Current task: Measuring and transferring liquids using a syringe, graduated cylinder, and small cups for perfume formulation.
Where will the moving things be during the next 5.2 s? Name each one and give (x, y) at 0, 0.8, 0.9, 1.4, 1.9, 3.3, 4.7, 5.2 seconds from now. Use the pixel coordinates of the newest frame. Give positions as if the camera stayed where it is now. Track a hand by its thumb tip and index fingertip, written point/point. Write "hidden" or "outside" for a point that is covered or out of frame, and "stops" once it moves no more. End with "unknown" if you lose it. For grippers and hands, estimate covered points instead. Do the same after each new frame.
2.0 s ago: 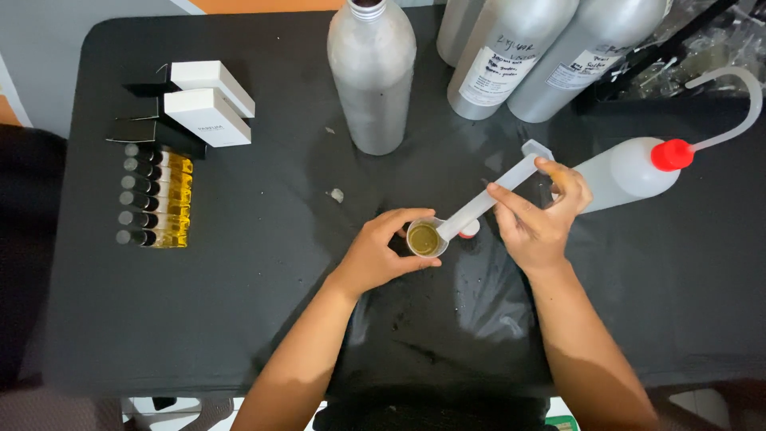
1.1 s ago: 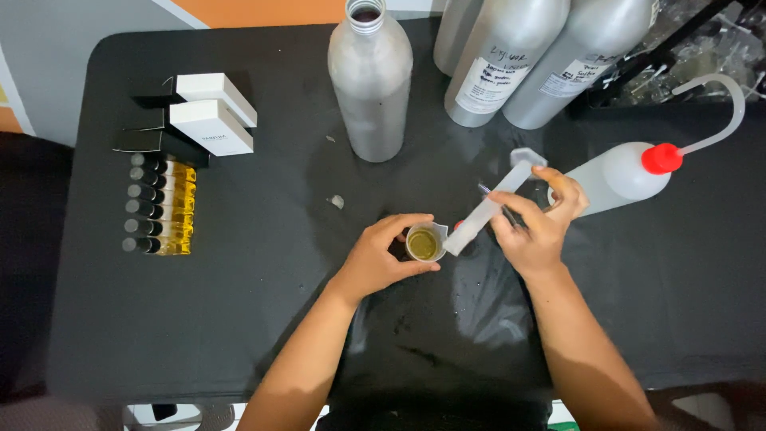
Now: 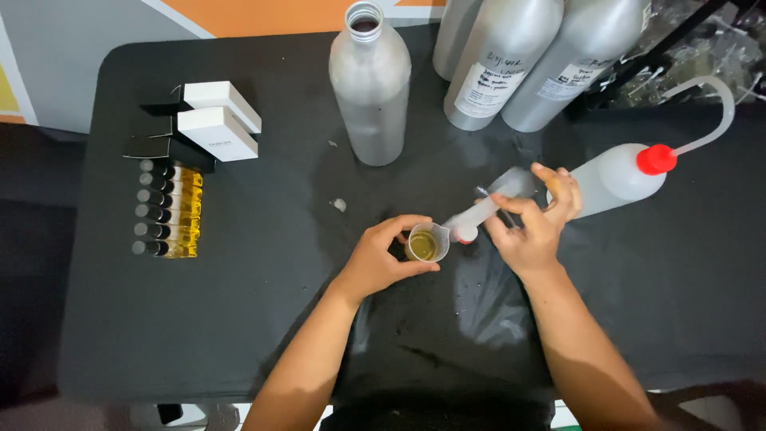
translucent plastic graduated cylinder: (488, 206) (490, 208) (487, 209) (486, 205) (479, 198) (387, 185) stops
small plastic beaker of yellow liquid: (426, 243) (429, 246) (428, 245) (426, 246) (421, 254) (419, 264) (463, 195) (463, 194)
left hand: (439, 268)/(432, 218) (438, 273)/(428, 223) (440, 274)/(428, 223) (434, 274)/(425, 224) (431, 281)/(428, 227) (439, 292)/(418, 248) (393, 218)/(368, 225) (394, 215)/(363, 217)
right hand: (490, 197)/(497, 201) (485, 201)/(498, 203) (495, 195)/(494, 205) (489, 200)/(498, 205) (468, 209)/(480, 201) (445, 294)/(460, 249) (446, 213)/(469, 180) (445, 212)/(466, 178)

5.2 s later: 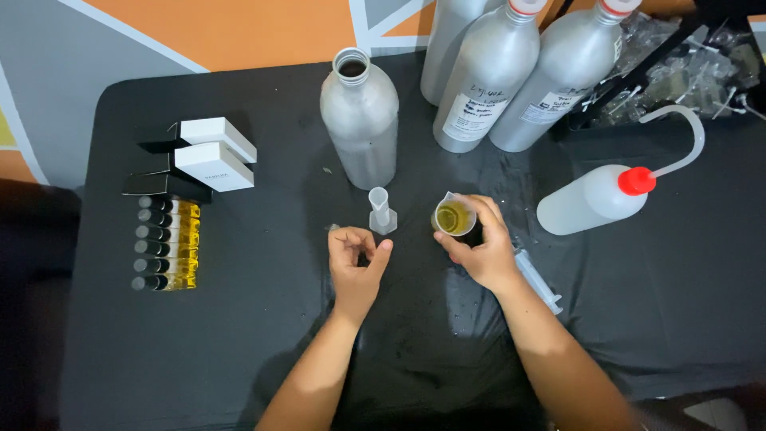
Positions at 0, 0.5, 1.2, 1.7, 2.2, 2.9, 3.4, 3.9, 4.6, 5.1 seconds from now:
small plastic beaker of yellow liquid: (454, 217) (452, 215) (447, 218) (448, 220) (445, 221) (435, 224) (435, 224) (435, 224) (438, 231) (440, 234)
left hand: (388, 240)/(358, 243) (390, 237)/(355, 233) (388, 235)/(361, 233) (381, 233)/(365, 234) (380, 233)/(364, 234) (380, 233)/(366, 231) (381, 236)/(371, 236) (371, 233)/(359, 232) stops
right hand: (437, 234)/(456, 200) (439, 238)/(461, 200) (432, 239)/(455, 202) (437, 239)/(454, 203) (434, 241)/(454, 205) (450, 248)/(487, 216) outside (382, 314)/(385, 291) (430, 247)/(450, 207) (430, 251)/(450, 212)

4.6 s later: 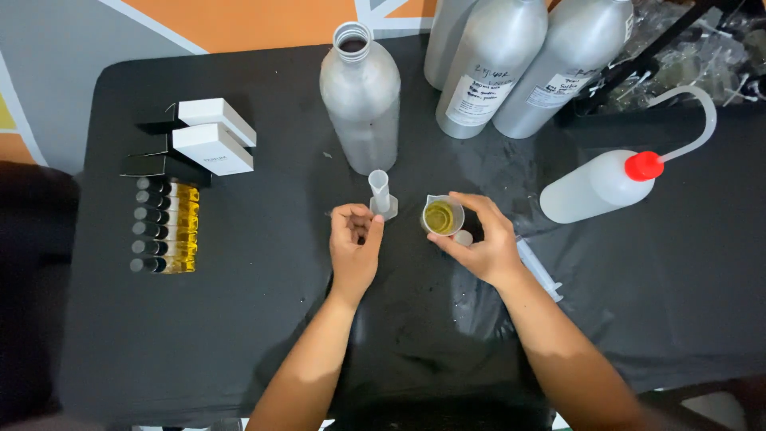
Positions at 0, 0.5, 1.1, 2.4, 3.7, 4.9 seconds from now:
small plastic beaker of yellow liquid: (442, 217) (443, 220) (438, 223) (442, 228) (437, 237) (442, 223)
left hand: (376, 216)/(363, 217) (377, 215)/(365, 215) (378, 214)/(369, 211) (381, 215)/(370, 212) (395, 231)/(419, 228) (344, 208)/(350, 244)
right hand: (433, 233)/(454, 192) (433, 237)/(454, 197) (429, 238)/(445, 200) (436, 243)/(448, 203) (428, 256)/(438, 214) (434, 239)/(450, 202)

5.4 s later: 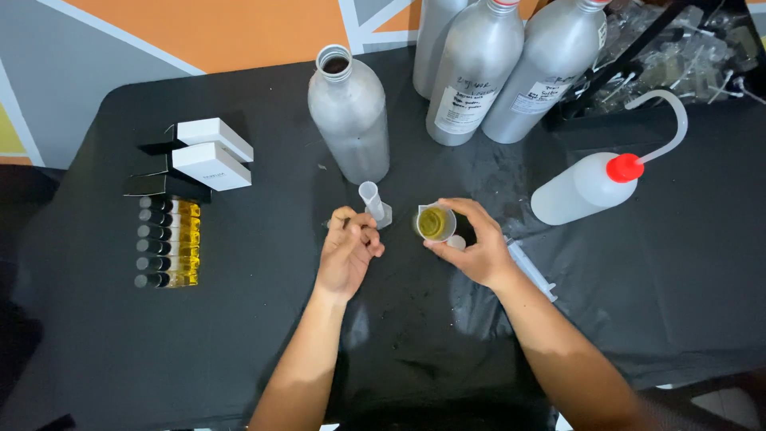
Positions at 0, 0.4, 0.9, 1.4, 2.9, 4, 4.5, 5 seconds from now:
small plastic beaker of yellow liquid: (433, 223) (432, 225) (430, 229) (427, 237) (429, 236) (430, 240) stops
left hand: (357, 226)/(353, 217) (348, 223)/(351, 214) (343, 222)/(352, 215) (359, 233)/(375, 217) (398, 256)/(388, 245) (390, 246)/(386, 241) (388, 244)/(387, 241) (384, 238)/(387, 242)
right hand: (428, 242)/(443, 202) (427, 244)/(439, 203) (421, 246)/(434, 205) (420, 255)/(431, 215) (423, 254)/(434, 215) (426, 258)/(434, 216) stops

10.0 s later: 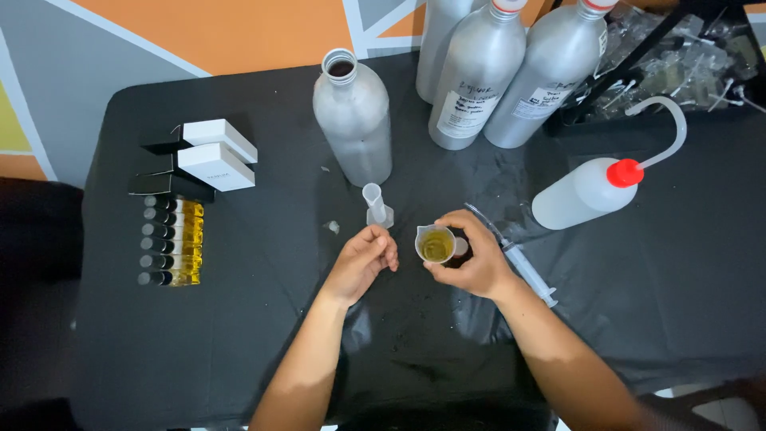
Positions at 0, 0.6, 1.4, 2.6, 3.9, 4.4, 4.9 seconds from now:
left hand: (385, 238)/(387, 244) (384, 237)/(387, 244) (388, 240)/(388, 245) (390, 243)/(388, 247) (389, 243)/(386, 251) (395, 243)/(393, 256) (377, 256)/(382, 258)
right hand: (428, 261)/(439, 224) (425, 263)/(437, 225) (426, 256)/(444, 219) (428, 255)/(441, 218) (728, 264)/(747, 263) (674, 150)/(669, 143) (654, 57)/(684, 35)

